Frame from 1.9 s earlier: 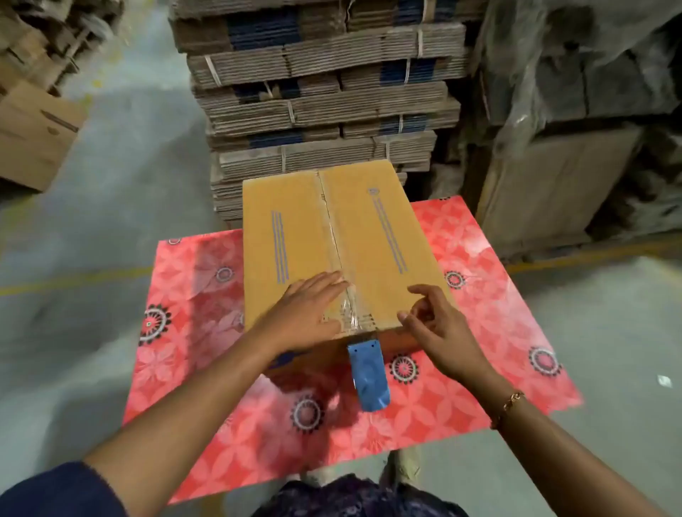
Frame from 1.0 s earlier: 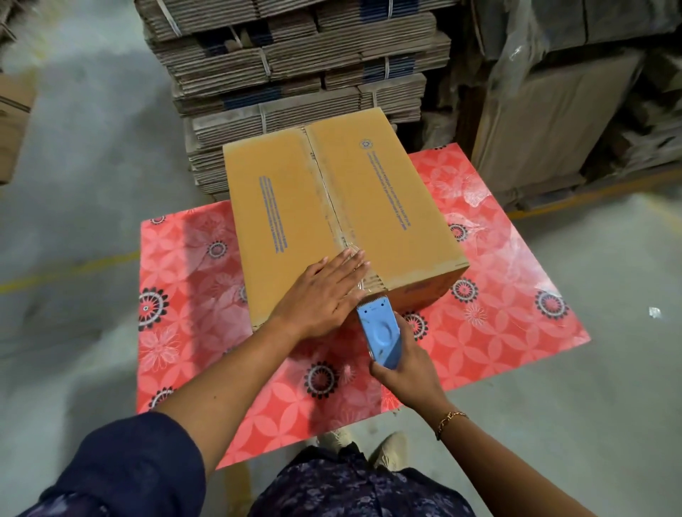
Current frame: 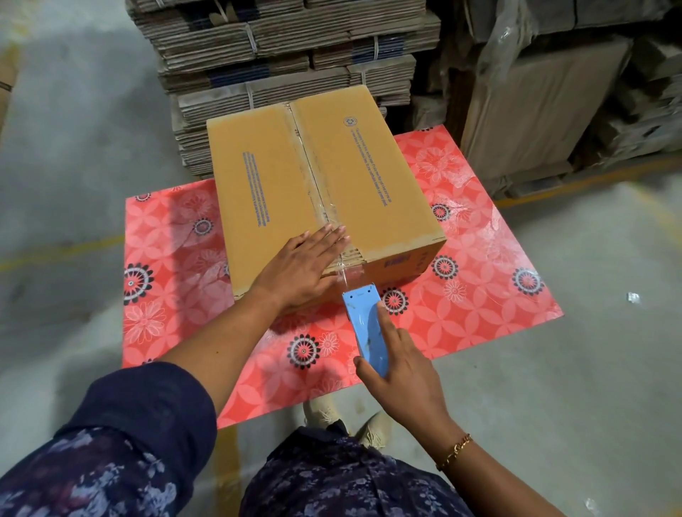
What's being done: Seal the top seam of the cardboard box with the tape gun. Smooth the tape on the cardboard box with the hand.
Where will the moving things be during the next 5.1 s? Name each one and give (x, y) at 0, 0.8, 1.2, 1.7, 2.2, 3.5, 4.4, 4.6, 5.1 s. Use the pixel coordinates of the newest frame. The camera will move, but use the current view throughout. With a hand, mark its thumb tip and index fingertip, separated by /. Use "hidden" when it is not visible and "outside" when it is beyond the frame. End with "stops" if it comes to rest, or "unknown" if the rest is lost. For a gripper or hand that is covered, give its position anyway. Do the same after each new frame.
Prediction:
blue tape gun with clear tape roll: (368, 328) (393, 340) (357, 349) (362, 340) stops
left hand: (342, 274)/(345, 233) (343, 276)/(343, 234) (346, 280)/(344, 233) (345, 281)/(344, 233) (344, 279)/(344, 233) (342, 276)/(343, 288) (339, 280)/(329, 277) (347, 262)/(330, 233) (336, 277)/(328, 234)
right hand: (358, 356)/(384, 300) (349, 326)/(363, 327) (392, 359)/(358, 342) (374, 279)/(369, 288) (359, 277)/(362, 282) (357, 271)/(359, 279) (350, 265)/(350, 222) (351, 265)/(350, 224) (356, 269)/(350, 225)

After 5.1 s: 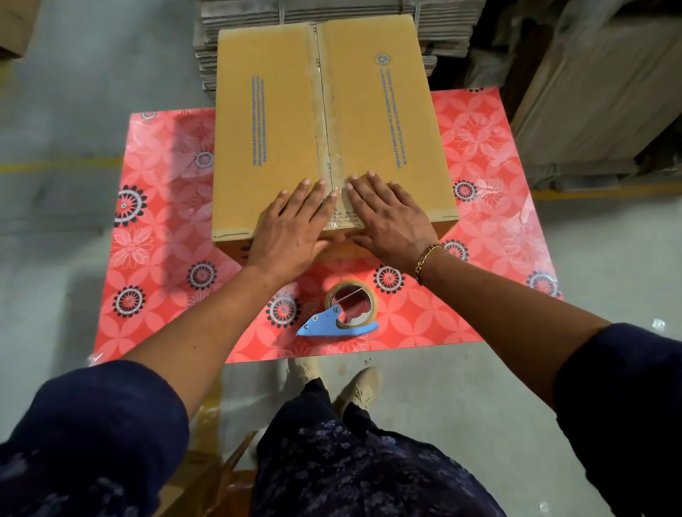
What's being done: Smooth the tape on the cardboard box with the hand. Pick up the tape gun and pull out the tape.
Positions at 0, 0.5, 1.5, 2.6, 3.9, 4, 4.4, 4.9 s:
brown cardboard box: (330, 135) (330, 135) (330, 135) (233, 131) (230, 143) stops
blue tape gun with clear tape roll: (344, 312) (344, 312) (344, 312) (344, 312) (340, 294) (330, 268) (296, 153) outside
left hand: (328, 241)/(328, 191) (345, 232)/(329, 189) (315, 218)/(281, 163) (137, 191)/(134, 185) (278, 277)/(290, 298) (288, 272)/(308, 297) (274, 140)/(345, 168) outside/(252, 13)
right hand: (352, 236)/(355, 185) (346, 229)/(353, 186) (389, 180)/(417, 138) (320, 158)/(339, 174) (359, 269)/(366, 264) (356, 241)/(354, 230) (306, 99)/(291, 60) (198, 128)/(206, 165)

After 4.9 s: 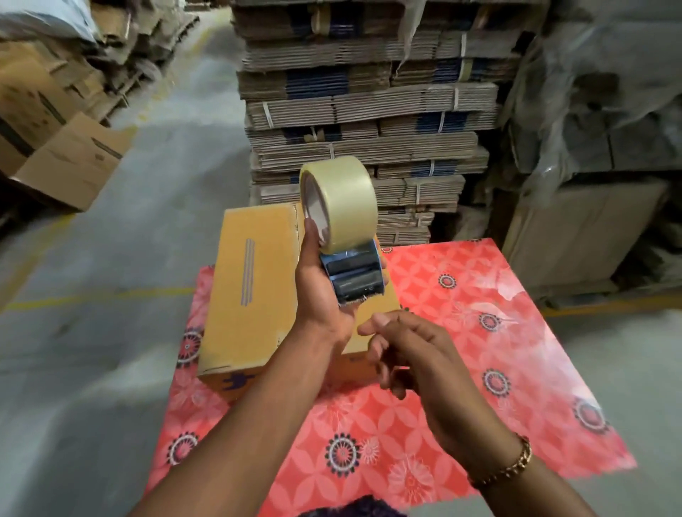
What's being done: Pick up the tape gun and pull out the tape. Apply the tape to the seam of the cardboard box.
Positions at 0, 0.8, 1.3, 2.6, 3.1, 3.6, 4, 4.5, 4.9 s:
blue tape gun with clear tape roll: (343, 226) (319, 214) (346, 212) (362, 302) stops
left hand: (317, 222)/(368, 234) (285, 219)/(334, 225) (300, 213)/(353, 226) (347, 306)/(352, 300) (342, 303)/(335, 289) (354, 377)/(361, 365) (363, 365)/(362, 364) stops
right hand: (370, 322)/(363, 342) (356, 307)/(355, 331) (359, 266)/(349, 300) (375, 362)/(366, 381) (369, 366)/(358, 381) (370, 364)/(358, 381) (366, 365)/(361, 384) (386, 370)/(385, 361) (385, 365)/(386, 364)

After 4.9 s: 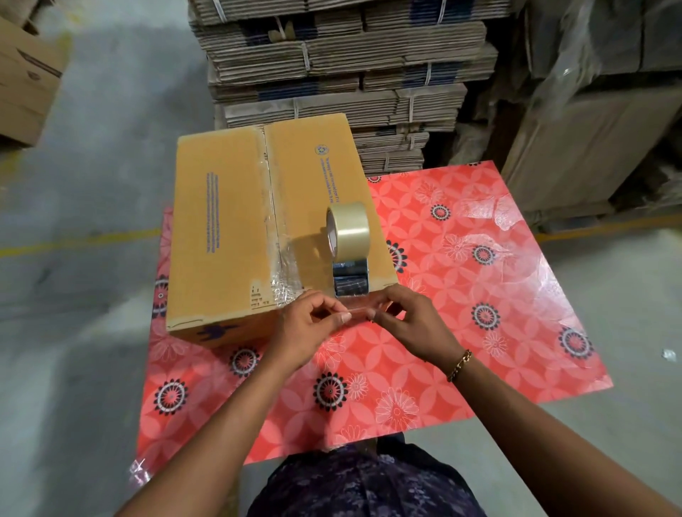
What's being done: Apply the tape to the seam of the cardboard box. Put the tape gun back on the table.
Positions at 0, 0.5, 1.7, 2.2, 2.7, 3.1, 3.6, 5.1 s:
blue tape gun with clear tape roll: (348, 245) (348, 245) (348, 245) (348, 245) (348, 245) (348, 245) (349, 246) (396, 316)
left hand: (347, 316)/(344, 315) (347, 308)/(336, 308) (355, 301)/(360, 301) (349, 303)/(353, 313) (348, 295)/(350, 312) (349, 293)/(341, 322) (347, 292)/(346, 321) (362, 260)/(367, 269)
right hand: (369, 311)/(370, 310) (374, 310)/(372, 311) (361, 299)/(364, 310) (364, 297)/(368, 312) (364, 293)/(367, 309) (364, 290)/(369, 311) (335, 202)/(366, 188) (411, 326)/(394, 318)

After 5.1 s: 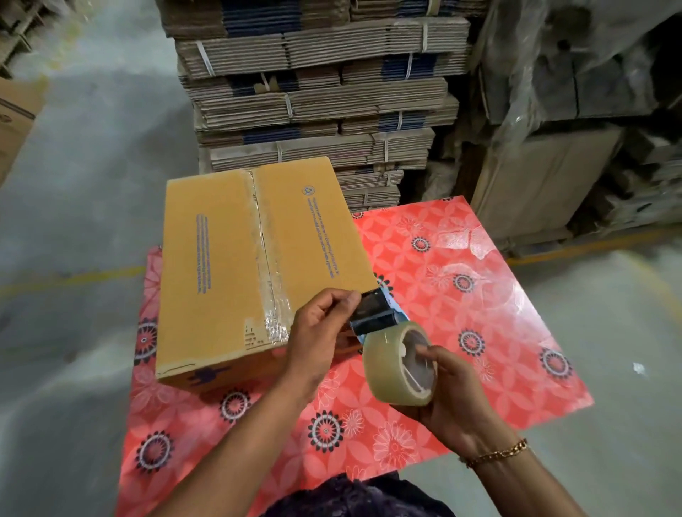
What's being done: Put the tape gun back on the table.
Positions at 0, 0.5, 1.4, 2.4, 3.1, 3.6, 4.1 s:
blue tape gun with clear tape roll: (392, 349) (389, 358) (391, 371) (429, 358) (473, 332) (478, 303) (477, 296)
left hand: (359, 297)/(363, 305) (360, 314)/(370, 297) (367, 314)/(350, 305) (416, 319)/(418, 324) (470, 298)/(479, 315) (474, 272)/(484, 290) (474, 268)/(467, 275)
right hand: (408, 358)/(390, 351) (399, 369)/(375, 373) (417, 351)/(383, 371) (462, 353)/(426, 354) (507, 324)/(492, 341) (509, 305)/(501, 320) (506, 296)/(494, 309)

